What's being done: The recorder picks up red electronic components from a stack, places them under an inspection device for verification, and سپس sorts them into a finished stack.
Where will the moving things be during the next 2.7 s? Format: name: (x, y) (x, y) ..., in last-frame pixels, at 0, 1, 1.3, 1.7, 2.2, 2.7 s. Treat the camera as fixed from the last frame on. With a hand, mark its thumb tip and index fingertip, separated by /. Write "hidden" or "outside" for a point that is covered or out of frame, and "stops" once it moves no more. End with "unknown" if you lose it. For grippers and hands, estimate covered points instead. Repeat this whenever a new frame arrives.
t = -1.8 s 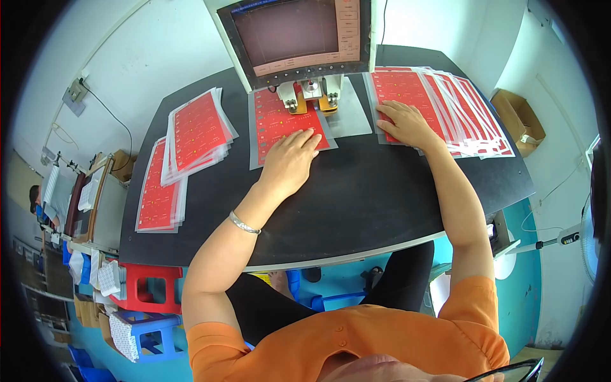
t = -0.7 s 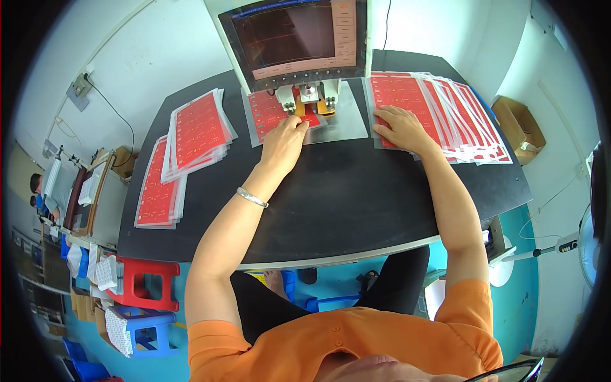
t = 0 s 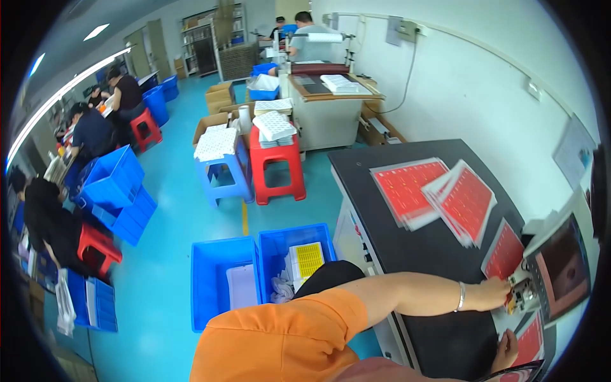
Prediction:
red printed film sheet: (503, 254) (494, 313) (497, 317) (494, 316) (500, 321) (494, 329)
left hand: (498, 302)/(499, 297) (487, 354)/(486, 339) (489, 359)/(489, 347) (492, 357)/(490, 350) (487, 359)/(489, 354) (493, 353)/(488, 348)

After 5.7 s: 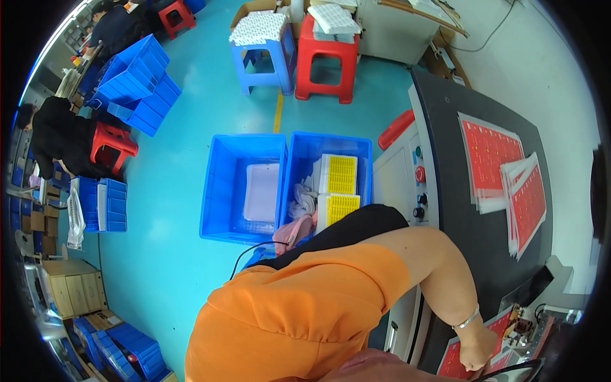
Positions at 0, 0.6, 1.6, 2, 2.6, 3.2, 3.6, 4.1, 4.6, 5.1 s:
red printed film sheet: (475, 350) (468, 350) (471, 345) (471, 343) (484, 338) (488, 337) (493, 342) (497, 344) (497, 343) (484, 369)
red printed film sheet: (527, 203) (527, 203) (527, 203) (530, 205) (521, 254) (517, 268) (517, 266) (516, 270) (515, 270) (496, 311)
left hand: (466, 372)/(469, 365) (469, 351)/(468, 346) (509, 235)/(523, 219) (523, 225)/(523, 217) (503, 282)/(506, 287) (492, 295)/(497, 311) (494, 294)/(504, 307) (492, 297)/(500, 300) (492, 299)/(502, 301) (466, 335)/(475, 337)
right hand: (484, 360)/(488, 354) (476, 364)/(483, 358) (478, 364)/(483, 359) (478, 362)/(483, 357) (485, 362)/(490, 358) (491, 357)/(495, 358) (483, 360)/(487, 356) (486, 358)/(493, 356) (489, 356)/(493, 356) outside/(479, 381)

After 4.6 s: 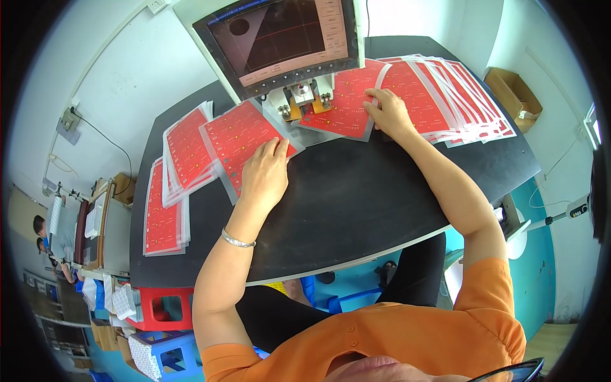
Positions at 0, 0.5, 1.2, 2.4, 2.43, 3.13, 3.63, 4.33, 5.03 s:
red printed film sheet: (347, 100) (387, 94) (400, 94) stops
red printed film sheet: (245, 143) (284, 159) (289, 160) (292, 159) (292, 159) (283, 133) (285, 129) (274, 116) (272, 114)
left hand: (284, 159)/(284, 141) (322, 187)/(325, 168) (331, 194)/(332, 173) (332, 193)/(332, 175) (332, 193)/(332, 175) (320, 157)/(315, 138) (299, 162)/(307, 150) (278, 141)/(289, 124) (283, 137)/(289, 124)
right hand: (365, 104)/(367, 93) (412, 97)/(407, 88) (385, 114)/(385, 97) (390, 114)/(389, 99) (390, 114)/(389, 99) (390, 113)/(389, 99) (391, 113)/(389, 99) (390, 113)/(389, 99) (376, 110)/(371, 99)

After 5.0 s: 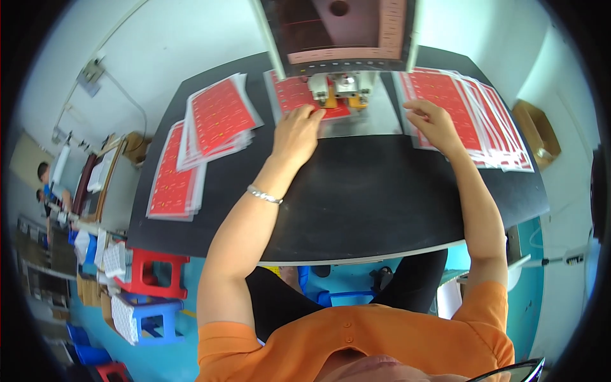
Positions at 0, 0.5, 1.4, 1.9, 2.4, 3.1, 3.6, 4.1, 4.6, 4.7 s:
red printed film sheet: (304, 98) (339, 124) (390, 139) (386, 128) (379, 115) (381, 111) (387, 97) (388, 99) (427, 109) (427, 108)
red printed film sheet: (221, 115) (221, 115) (221, 115) (218, 110) (251, 117) (252, 121) (265, 124) (283, 130) (317, 150) (318, 154)
left hand: (313, 123)/(320, 112) (341, 157)/(348, 149) (251, 127)/(240, 112) (240, 115)/(235, 109) (289, 132)/(287, 129) (290, 133)/(292, 118) (306, 141)/(306, 126) (322, 153)/(322, 135) (347, 184)/(358, 163) (348, 189)/(359, 167)
right hand: (408, 115)/(405, 104) (389, 117)/(383, 118) (407, 125)/(404, 115) (408, 123)/(404, 117) (401, 111)/(399, 105) (401, 124)/(397, 118) (398, 114)/(398, 105) (401, 112)/(400, 105) (438, 111)/(442, 98) (412, 113)/(416, 98)

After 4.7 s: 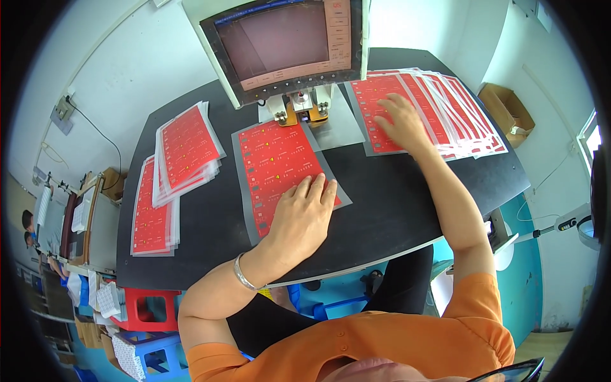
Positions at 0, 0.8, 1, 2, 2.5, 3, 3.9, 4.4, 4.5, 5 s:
red printed film sheet: (285, 175) (290, 168) (290, 169) (282, 139) (280, 138) (280, 134) (269, 120) (292, 128) (326, 145) (352, 152)
left hand: (321, 205)/(329, 182) (326, 196)/(334, 175) (330, 197)/(334, 175) (315, 168)/(318, 150) (309, 168)/(314, 149) (301, 169)/(308, 154) (275, 147)/(285, 129) (294, 158)/(296, 148) (321, 182)/(325, 169) (218, 162)/(207, 143)
right hand: (377, 118)/(381, 102) (367, 124)/(368, 109) (366, 123)/(366, 106) (376, 126)/(374, 110) (378, 119)/(375, 110) (378, 120)/(375, 112) (373, 124)/(366, 113) (354, 130)/(347, 130) (356, 128)/(351, 128) (369, 129)/(367, 119)

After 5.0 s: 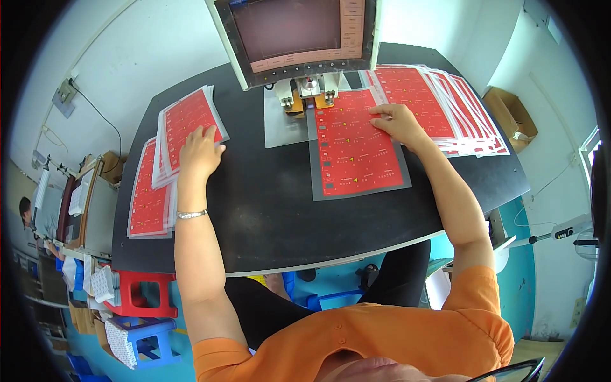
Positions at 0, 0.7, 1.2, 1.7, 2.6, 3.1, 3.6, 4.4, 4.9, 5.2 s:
red printed film sheet: (355, 142) (358, 140) (341, 120) (340, 117) (351, 104) (370, 100) (387, 102) (400, 102) stops
red printed film sheet: (190, 124) (190, 123) (216, 130) (222, 132) (232, 135) (263, 143) (290, 151) (290, 152) (286, 129) (284, 125)
left hand: (220, 146)/(209, 127) (211, 131)/(206, 129) (247, 135)/(250, 131) (258, 143)/(259, 132) (271, 149)/(273, 129) (308, 165)/(309, 144) (327, 185)/(335, 161) (331, 188)/(335, 165) (318, 157)/(319, 139) (317, 152)/(317, 133)
right hand: (374, 121)/(372, 111) (379, 124)/(373, 116) (368, 109)/(368, 100) (368, 113)/(365, 106) (371, 102)/(375, 93) (399, 103)/(395, 90) (374, 112)/(375, 92) (379, 124)/(379, 105) (378, 124)/(378, 106) unknown

